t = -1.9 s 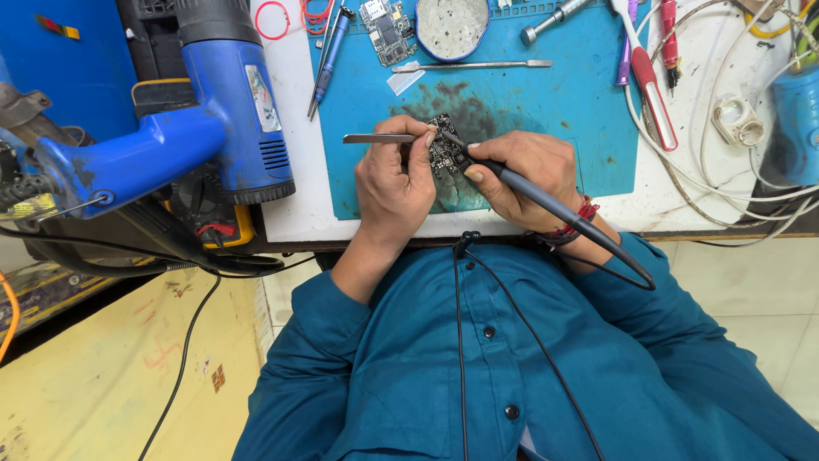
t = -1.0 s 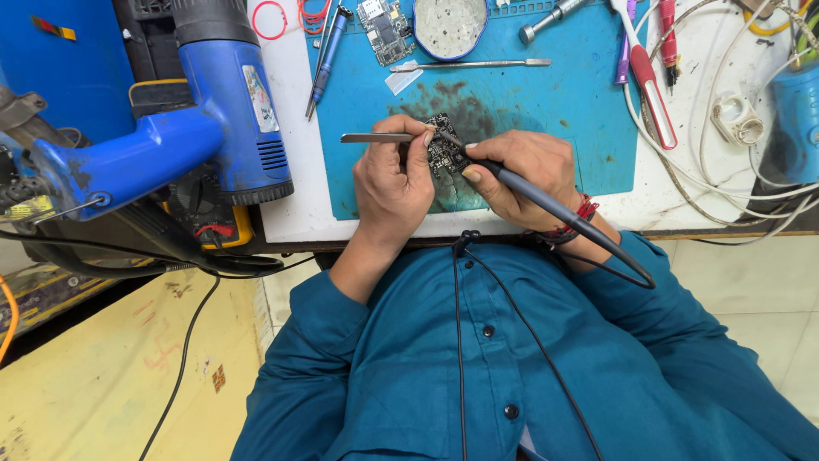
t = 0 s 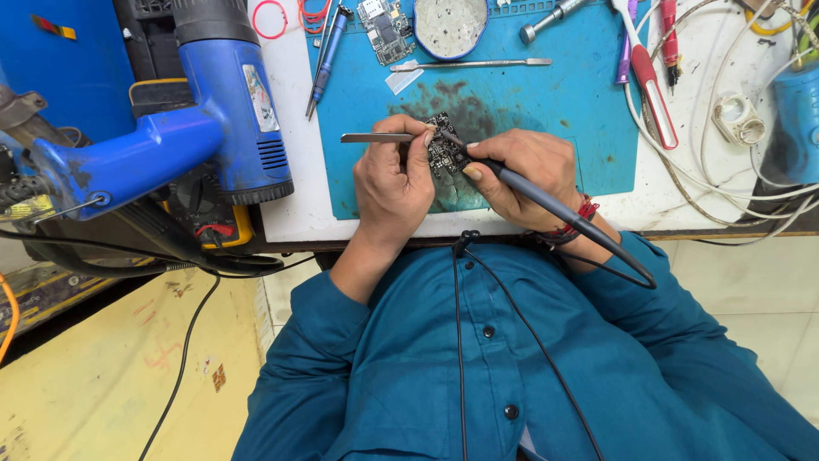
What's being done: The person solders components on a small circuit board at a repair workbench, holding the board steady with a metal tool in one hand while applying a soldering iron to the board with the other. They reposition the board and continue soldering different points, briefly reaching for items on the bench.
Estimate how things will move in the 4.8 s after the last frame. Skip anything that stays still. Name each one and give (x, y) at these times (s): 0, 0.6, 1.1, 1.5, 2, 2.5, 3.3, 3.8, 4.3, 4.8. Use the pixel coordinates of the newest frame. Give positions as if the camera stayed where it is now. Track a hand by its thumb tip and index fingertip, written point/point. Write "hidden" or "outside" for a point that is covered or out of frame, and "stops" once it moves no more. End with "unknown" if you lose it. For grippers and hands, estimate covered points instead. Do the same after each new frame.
metal tweezers: (385, 137) (384, 137) (385, 137) (383, 136) (385, 135) (385, 134) outside (368, 118) hidden hidden
left hand: (428, 131)/(419, 127) (427, 133)/(418, 128) (428, 132)/(420, 127) (427, 131)/(418, 127) (427, 131)/(419, 127) (427, 131)/(419, 126) outside (392, 103)/(383, 98) outside unknown
right hand: (462, 170)/(477, 152) (462, 166)/(477, 152) (464, 164)/(477, 150) (466, 160)/(479, 148) (470, 156)/(480, 147) (469, 158)/(479, 148) (479, 162)/(489, 151) stops

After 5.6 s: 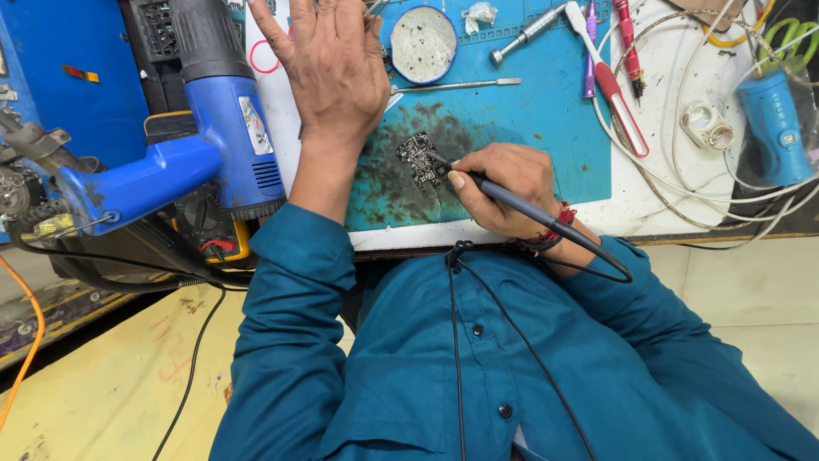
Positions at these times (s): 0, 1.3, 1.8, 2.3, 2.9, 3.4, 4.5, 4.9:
metal tweezers: (374, 9) (365, 14) (363, 32) (342, 115) (383, 107) stops
left hand: (369, 21)/outside (362, 23)/(359, 0) (369, 36)/(361, 27) (387, 112)/(380, 95) (421, 128)/(415, 121) stops

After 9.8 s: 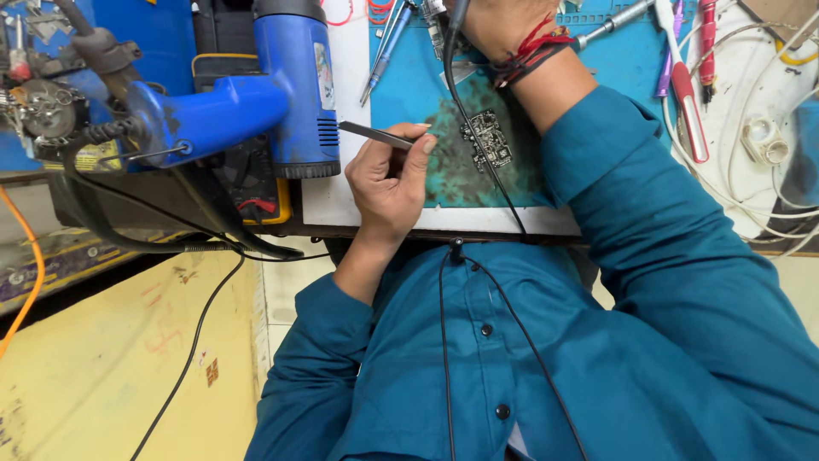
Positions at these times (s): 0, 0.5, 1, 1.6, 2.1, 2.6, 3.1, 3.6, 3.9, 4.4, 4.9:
gray soldering iron: hidden hidden (607, 63) (671, 150) (603, 167) (603, 167) (597, 166) stops
metal tweezers: (381, 136) (385, 136) (415, 149) (437, 172) (500, 6) (498, 9) (458, 73) (493, 8) stops
left hand: (430, 139)/(421, 128) (432, 138)/(425, 127) (450, 150)/(440, 130) (462, 167)/(456, 147) (489, 20)/(478, 9) (486, 26)/(470, 17) (465, 97)/(451, 96) (492, 32)/(471, 33) (493, 28)/(473, 24) (491, 31)/(472, 30) (487, 32)/(475, 26)

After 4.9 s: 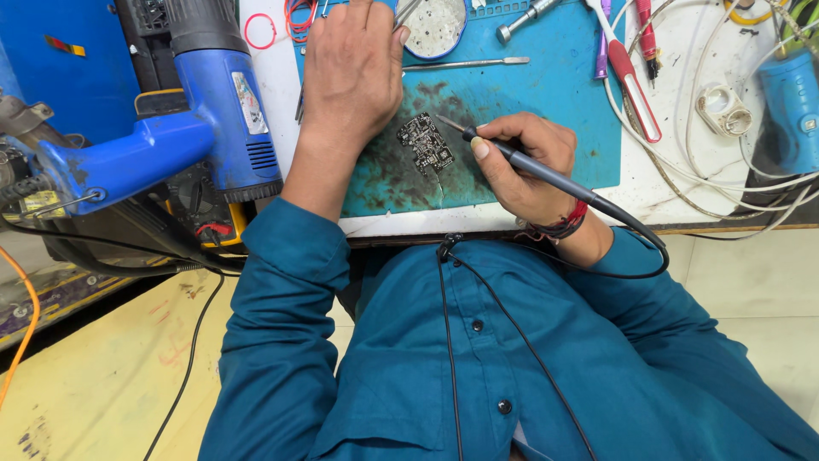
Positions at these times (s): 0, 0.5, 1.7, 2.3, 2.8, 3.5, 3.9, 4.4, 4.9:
metal tweezers: (406, 13) (362, 114) (350, 144) (361, 121) (359, 137) (355, 158) (366, 151) stops
left hand: (401, 35)/(388, 31) (365, 129)/(367, 109) (394, 138)/(386, 130) (396, 121)/(391, 120) (355, 1)/outside (401, 147)/(394, 134) (409, 141)/(403, 133) stops
right hand: (477, 140)/(486, 131) (479, 139)/(488, 128) (472, 153)/(481, 158) (467, 154)/(477, 157) (472, 156)/(478, 158) (467, 155)/(476, 156) stops

